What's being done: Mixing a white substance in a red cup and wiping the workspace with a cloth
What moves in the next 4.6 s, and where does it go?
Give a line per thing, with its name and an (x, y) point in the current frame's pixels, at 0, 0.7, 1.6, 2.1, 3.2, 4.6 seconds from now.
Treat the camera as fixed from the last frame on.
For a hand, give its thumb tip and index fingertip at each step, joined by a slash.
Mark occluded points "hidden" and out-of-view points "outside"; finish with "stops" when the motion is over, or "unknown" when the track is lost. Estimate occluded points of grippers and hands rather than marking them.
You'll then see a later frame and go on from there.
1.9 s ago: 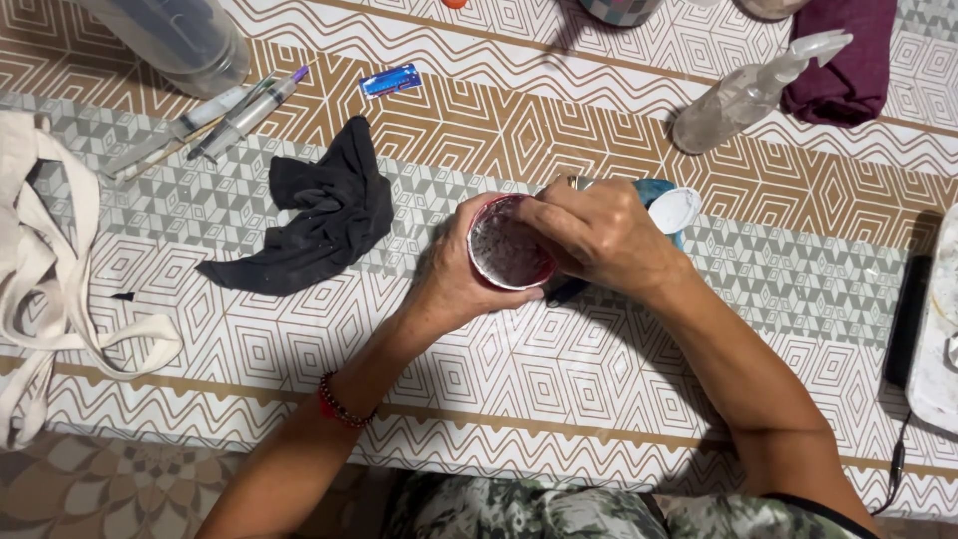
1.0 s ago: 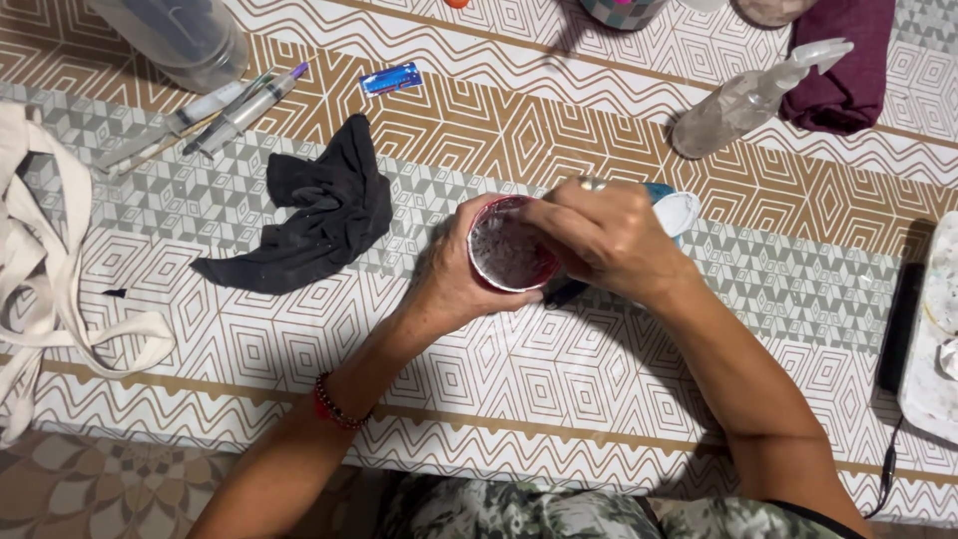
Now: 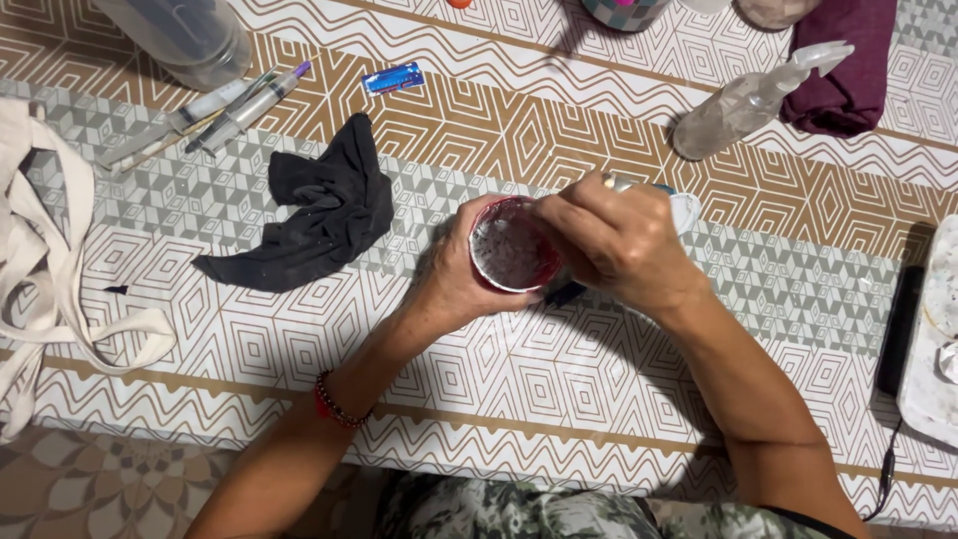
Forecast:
right hand: (553, 214)/(547, 214) (538, 215)/(535, 214) (562, 216)/(555, 219) (547, 228)/(544, 222) (541, 233)/(538, 224) (581, 238)/(578, 219)

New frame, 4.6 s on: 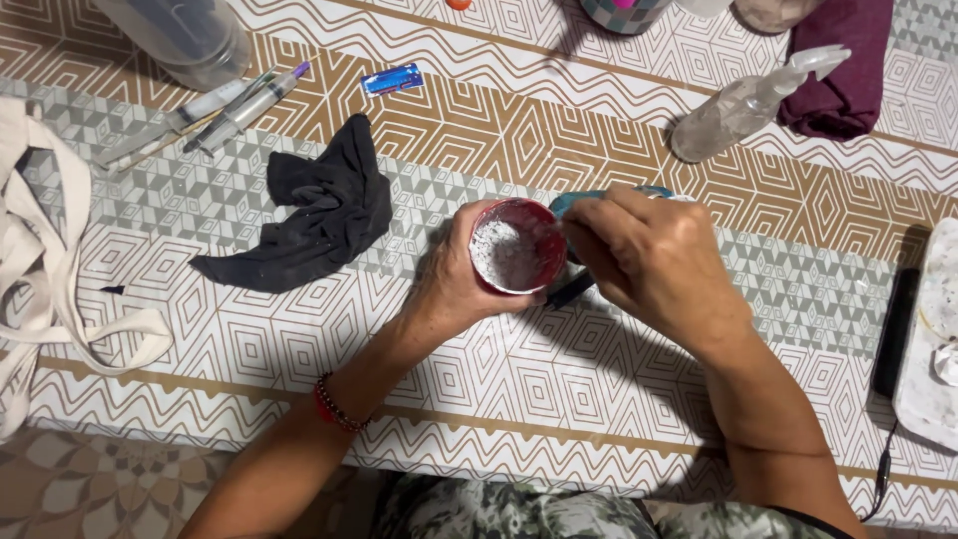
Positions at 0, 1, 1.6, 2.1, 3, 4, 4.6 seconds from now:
red plastic cup: (518, 247) (520, 278) (521, 264) (506, 245) (511, 277) (498, 243) (502, 258)
left hand: (531, 302)/(489, 202) (541, 320)/(513, 226) (530, 302)/(517, 204) (521, 285)/(503, 188) (526, 308)/(535, 214) (503, 291)/(503, 186) (505, 296)/(513, 197)
right hand: (577, 238)/(574, 220) (508, 248)/(500, 232) (538, 241)/(526, 241) (543, 238)/(521, 229) (533, 275)/(518, 267) (532, 232)/(521, 228) (514, 233)/(497, 232)

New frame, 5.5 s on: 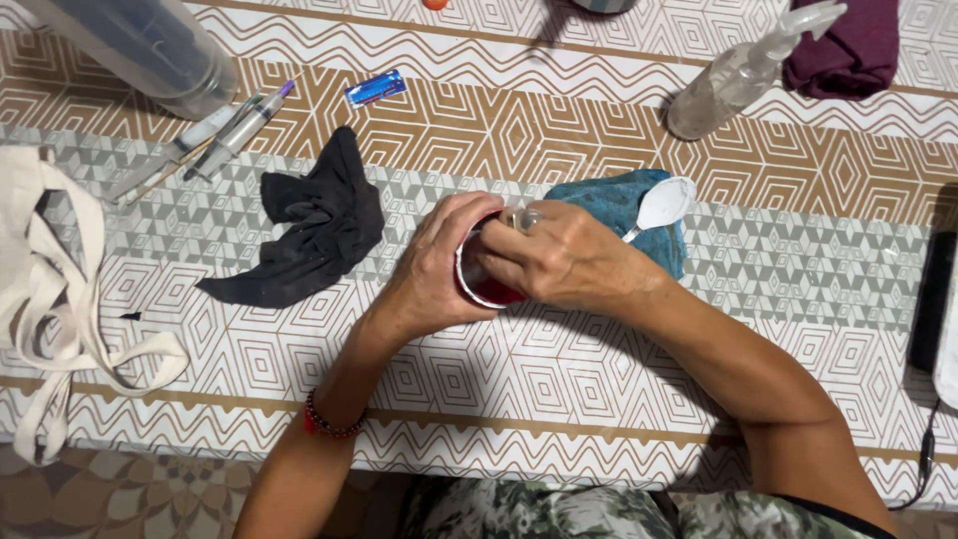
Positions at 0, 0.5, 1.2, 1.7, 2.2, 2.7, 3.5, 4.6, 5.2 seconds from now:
red plastic cup: (491, 264) (493, 251) (496, 241) (491, 236) (500, 238) (493, 235) (490, 240) (519, 252) (511, 238)
left hand: (507, 304)/(502, 201) (500, 298)/(497, 191) (520, 268)/(482, 191) (515, 268)/(477, 187) (524, 262)/(487, 193) (513, 245)/(487, 198) (478, 294)/(458, 204) (469, 240)/(502, 211) (510, 291)/(484, 190)
right hand: (495, 249)/(484, 252) (526, 224)/(508, 224) (533, 257)/(519, 241) (502, 236)/(500, 232) (531, 259)/(512, 227) (517, 245)/(513, 247) (532, 225)/(524, 232) (546, 269)/(528, 257) (537, 248)/(522, 228)

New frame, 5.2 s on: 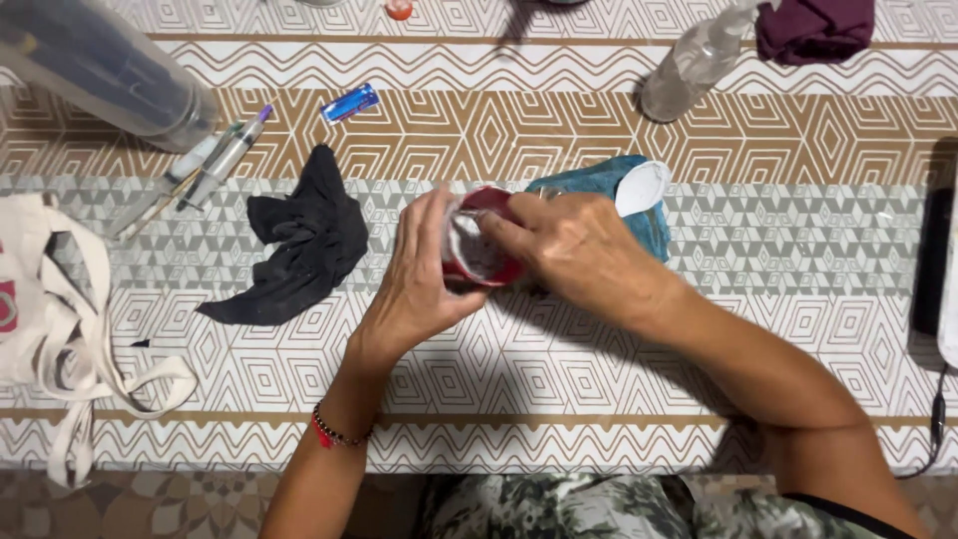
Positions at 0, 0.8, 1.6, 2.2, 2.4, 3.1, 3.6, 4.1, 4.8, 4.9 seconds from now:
red plastic cup: (482, 237) (482, 258) (501, 262) (469, 269) (476, 271) (503, 272) (495, 251) (478, 260) stops
left hand: (488, 288)/(449, 193) (503, 289)/(464, 211) (502, 273)/(476, 225) (498, 317)/(461, 214) (496, 313)/(478, 213) (518, 303)/(488, 222) (509, 295)/(458, 199) (493, 306)/(468, 206) stops
right hand: (506, 244)/(490, 226) (515, 248)/(514, 248) (516, 285)/(533, 289) (483, 276)/(470, 263) (505, 260)/(519, 260) (536, 274)/(544, 280) (539, 270)/(531, 272) (466, 245)/(491, 244) (475, 265)/(485, 269) (472, 267)/(496, 268)

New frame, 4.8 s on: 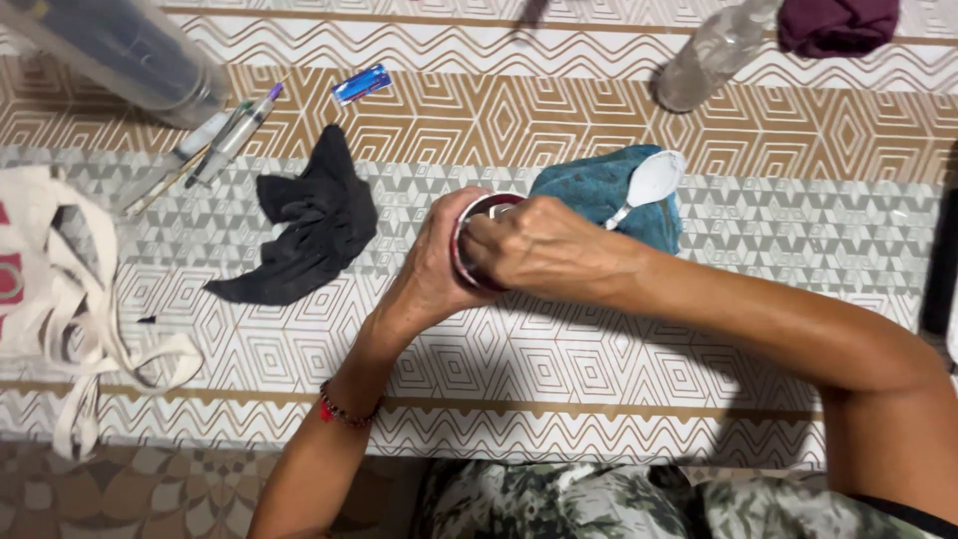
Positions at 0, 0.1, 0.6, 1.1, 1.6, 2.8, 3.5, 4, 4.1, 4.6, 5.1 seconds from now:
red plastic cup: (488, 243) (491, 248) (496, 257) (491, 257) (493, 254) (488, 228) (479, 228) (498, 236) (531, 237) (785, 249) (821, 193)
small metal knife: hidden hidden hidden hidden hidden (499, 244) (521, 219) (573, 241) (593, 235) (850, 277) (846, 217)
left hand: (502, 290)/(481, 194) (504, 292)/(486, 194) (517, 301)/(494, 203) (512, 293)/(492, 204) (513, 298)/(491, 201) (499, 292)/(459, 189) (504, 280)/(463, 176) (528, 286)/(490, 178) (561, 293)/(523, 178) (833, 311)/(809, 200) (892, 260)/(832, 153)
right hand: (489, 251)/(499, 255) (486, 252)/(511, 254) (507, 235)/(524, 235) (492, 286)/(500, 279) (498, 258)/(504, 266) (543, 262)/(519, 245) (573, 246)/(548, 219) (617, 244)/(615, 211) (643, 252)/(634, 215) (883, 310)/(897, 239) (858, 251)/(894, 230)

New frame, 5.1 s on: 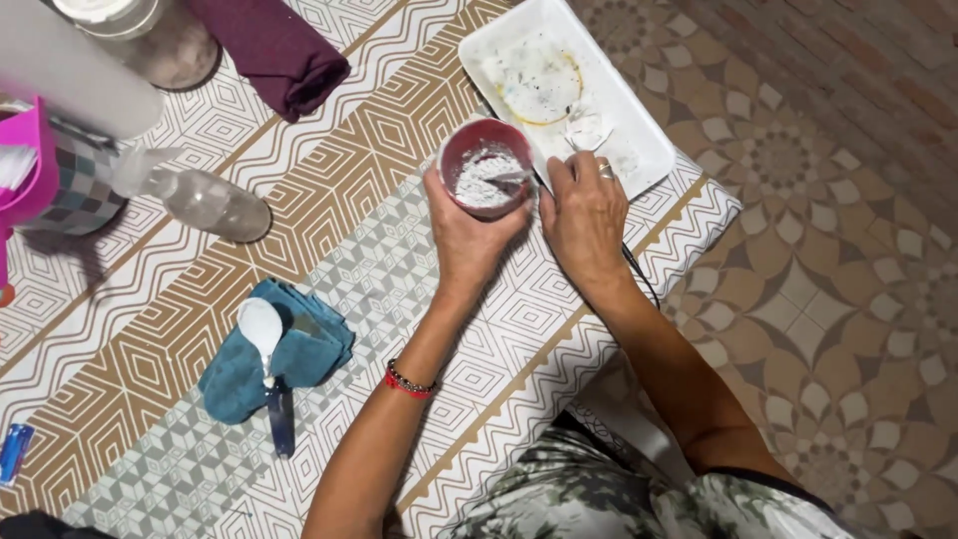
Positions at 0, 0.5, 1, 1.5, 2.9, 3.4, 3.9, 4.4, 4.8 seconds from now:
red plastic cup: (485, 168) (556, 201) (582, 217) (582, 217) (494, 261) (217, 410) (209, 380) (195, 383) (210, 363)
small metal knife: (509, 178) (569, 221) (593, 234) (593, 234) (501, 281) (242, 422) (277, 369) hidden hidden
white foam tray: (566, 99) (651, 111) (661, 121) (664, 115) (537, 101) (313, 291) (288, 336) stops
teal cloth: (275, 352) (275, 352) (275, 352) (435, 206) (482, 220) stops
white spoon with dark blue handle: (269, 377) (269, 377) (269, 377) (421, 199) hidden (499, 195) stops
left hand: (540, 203)/(447, 147) (589, 247)/(526, 174) (436, 302)/(424, 238) (449, 207)/(447, 219) (504, 316)/(461, 213) (261, 440)/(83, 426) (246, 382)/(108, 394) (193, 376)/(181, 353) (223, 373)/(217, 339)
right hand: (544, 194)/(550, 167) (611, 195)/(615, 174) (618, 197)/(625, 194) (626, 188)/(632, 173) (546, 212)/(539, 196) (380, 360)/(377, 352) (329, 384)/(284, 367) (260, 351)/(233, 340) (255, 338)/(240, 321)

